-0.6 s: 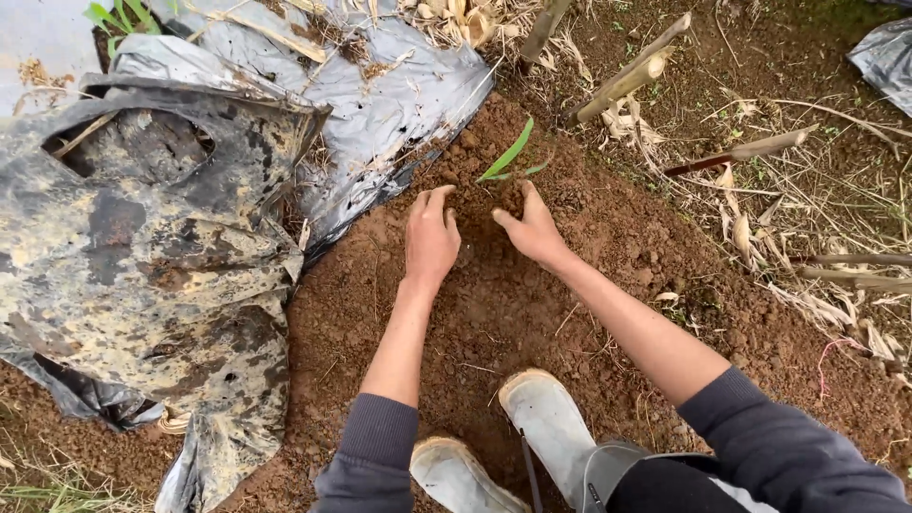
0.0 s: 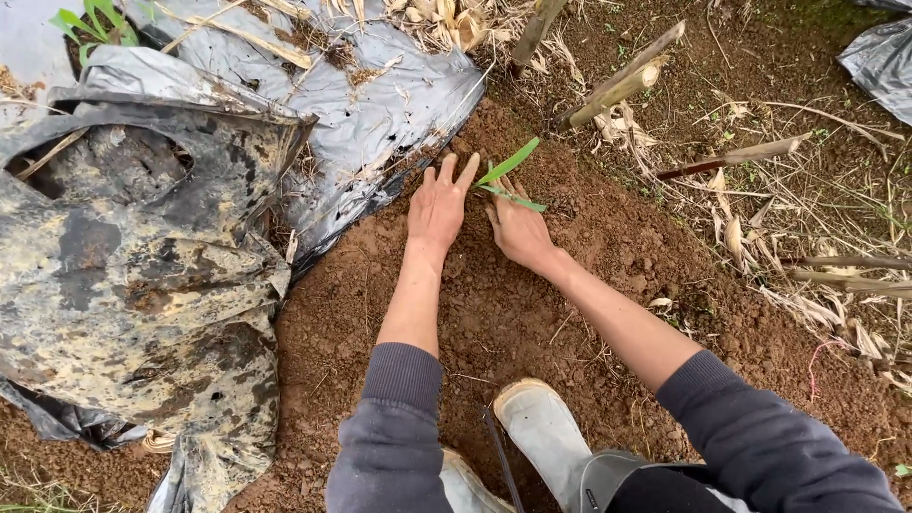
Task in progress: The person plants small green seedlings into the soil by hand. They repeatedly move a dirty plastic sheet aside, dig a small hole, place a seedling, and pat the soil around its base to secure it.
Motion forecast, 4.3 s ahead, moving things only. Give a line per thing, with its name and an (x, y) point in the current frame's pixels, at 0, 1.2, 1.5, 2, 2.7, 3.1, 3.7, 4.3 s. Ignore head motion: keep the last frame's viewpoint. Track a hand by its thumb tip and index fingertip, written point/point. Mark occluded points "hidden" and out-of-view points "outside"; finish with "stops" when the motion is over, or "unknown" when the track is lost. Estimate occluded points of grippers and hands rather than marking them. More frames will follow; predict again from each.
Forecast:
left hand: (459, 188)/(460, 154) (481, 249)/(474, 202) (443, 224)/(460, 173) (456, 225)/(459, 184) (473, 294)/(470, 283) (451, 219)/(430, 212) (489, 236)/(458, 205) (452, 303)/(435, 264)
right hand: (488, 215)/(495, 210) (484, 227)/(490, 197) (490, 205)/(490, 186) (482, 226)/(485, 195) (500, 277)/(495, 264) (494, 238)/(494, 216) (493, 241)/(486, 200) (476, 263)/(478, 216)

